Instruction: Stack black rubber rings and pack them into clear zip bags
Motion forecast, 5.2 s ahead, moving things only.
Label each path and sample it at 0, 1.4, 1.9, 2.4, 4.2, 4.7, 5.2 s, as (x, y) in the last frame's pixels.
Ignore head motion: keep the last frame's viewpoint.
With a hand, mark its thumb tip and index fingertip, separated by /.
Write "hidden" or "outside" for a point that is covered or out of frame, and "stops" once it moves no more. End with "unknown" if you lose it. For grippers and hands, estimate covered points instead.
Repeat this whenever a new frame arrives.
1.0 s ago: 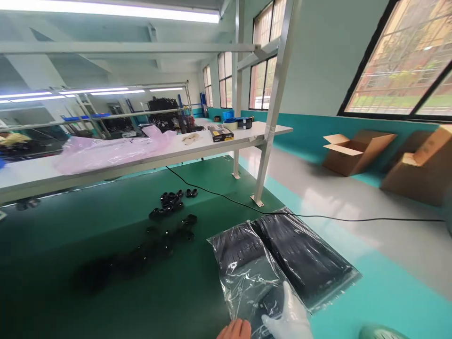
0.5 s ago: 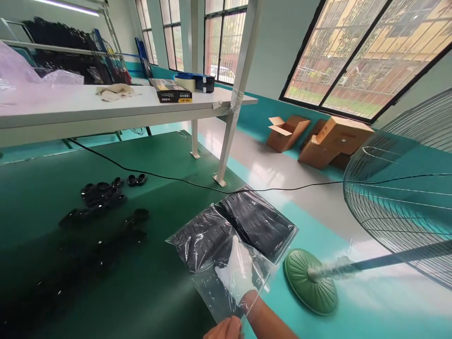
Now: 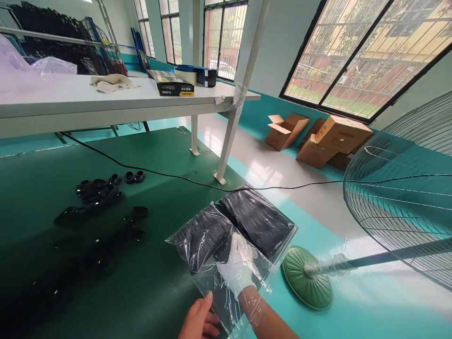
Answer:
clear zip bag partly filled with black rings: (215, 264) (217, 265) (220, 267) (242, 251) (83, 277) stops
stack of black rubber rings: (225, 248) hidden (234, 251) stops
left hand: (212, 292)/(215, 307) (211, 296)/(204, 315) (210, 297)/(204, 320) (245, 265)/(248, 237) unknown

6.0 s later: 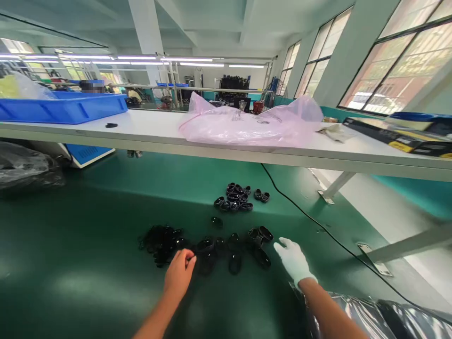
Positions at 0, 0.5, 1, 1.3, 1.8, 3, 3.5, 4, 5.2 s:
stack of black rubber rings: (266, 234) (266, 234) (266, 234) (266, 234) (258, 259) outside outside outside outside
black oval rubber ring: hidden hidden hidden hidden (225, 331) (238, 323) (237, 330) (238, 332) outside
pile of black oval rubber rings: (230, 252) (232, 255) (217, 273) (209, 295) (208, 291) stops
left hand: (194, 260)/(194, 260) (211, 261)/(214, 247) (181, 268)/(188, 269) (166, 290)/(177, 292) outside/(225, 325) outside/(230, 324) outside outside outside/(249, 327)
right hand: (276, 244)/(278, 240) (244, 233)/(249, 224) (229, 249)/(226, 236) (207, 277)/(199, 262) (262, 267)/(256, 246) outside/(257, 334) outside/(268, 335) outside outside/(257, 337)

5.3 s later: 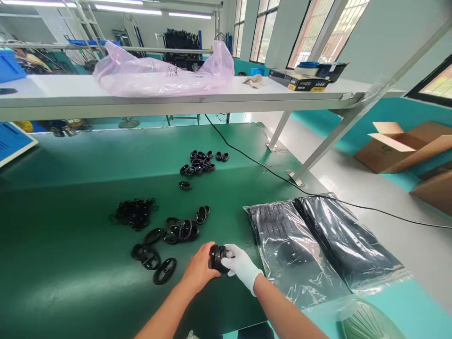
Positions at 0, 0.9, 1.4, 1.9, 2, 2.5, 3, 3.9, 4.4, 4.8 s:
black oval rubber ring: (165, 271) (170, 267) (198, 256) (218, 260) (217, 260) (218, 259) (204, 273) (214, 260) hidden hidden
black oval rubber ring: (140, 252) (140, 252) (140, 252) (140, 252) (140, 252) (140, 252) (140, 252) (140, 252) (139, 258) (186, 261)
left hand: (214, 272)/(215, 244) (164, 278)/(165, 272) (193, 262)/(191, 258) (221, 278)/(218, 245) (222, 276)/(218, 247) (223, 277)/(218, 247) (194, 289)/(204, 253) (214, 278)/(212, 247) (135, 267)/(140, 259) (179, 270)/(180, 265)

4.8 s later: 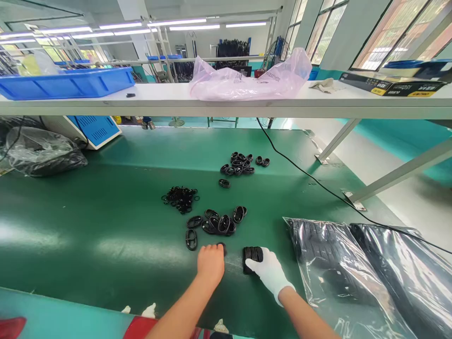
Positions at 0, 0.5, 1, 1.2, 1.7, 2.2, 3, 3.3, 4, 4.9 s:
black oval rubber ring: (221, 250) (224, 251) (230, 254) (238, 258) (240, 254) hidden hidden hidden hidden hidden
black oval rubber ring: (191, 239) (191, 239) (191, 239) (191, 239) (191, 239) (191, 239) (229, 256) (232, 262) (234, 260) hidden
left hand: (216, 255)/(217, 251) (223, 259)/(220, 250) (226, 269)/(234, 243) (241, 275)/(240, 245) (244, 270)/(241, 242) (247, 273)/(242, 245) (234, 264)/(226, 251) (228, 279)/(234, 248) (239, 276)/(237, 246) (243, 253)/(240, 250)
right hand: (250, 260)/(256, 253) (250, 259)/(256, 251) (250, 259)/(256, 250) (250, 259)/(256, 251) (252, 256)/(256, 247) (247, 260)/(257, 249) (246, 261)/(256, 250) (246, 260)/(256, 250) (248, 261)/(256, 249) (246, 271)/(260, 240)

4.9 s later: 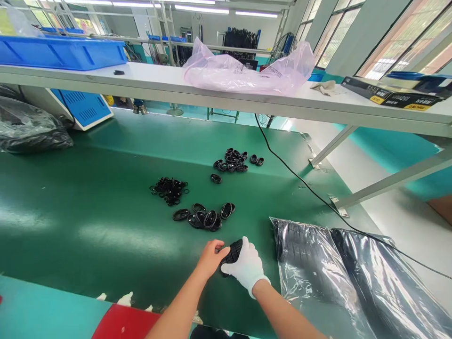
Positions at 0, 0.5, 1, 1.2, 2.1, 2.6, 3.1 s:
clear zip bag partly filled with black rings: (318, 281) (318, 281) (318, 281) (318, 281) (318, 281) (318, 281) (337, 286)
stack of black rubber rings: (231, 254) (230, 255) (234, 256) (232, 257) (228, 247) (288, 282) hidden
left hand: (225, 249)/(223, 246) (219, 254)/(219, 245) (224, 278)/(219, 248) (223, 277)/(220, 248) (221, 262)/(219, 242) (257, 282)/(254, 258) (312, 327)/(324, 324)
right hand: (226, 267)/(244, 237) (226, 267)/(244, 238) (241, 243)/(243, 236) (233, 253)/(248, 239) (222, 258)/(246, 236) (278, 294)/(312, 276) unknown

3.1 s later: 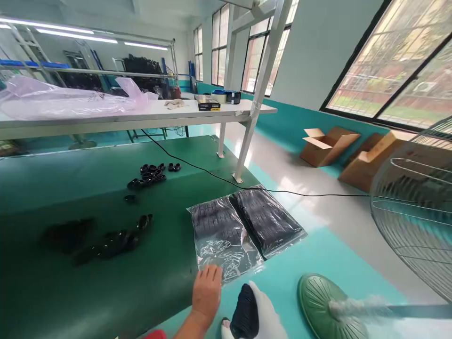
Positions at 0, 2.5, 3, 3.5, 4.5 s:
stack of black rubber rings: hidden (216, 259) (209, 252) (213, 252) (206, 245)

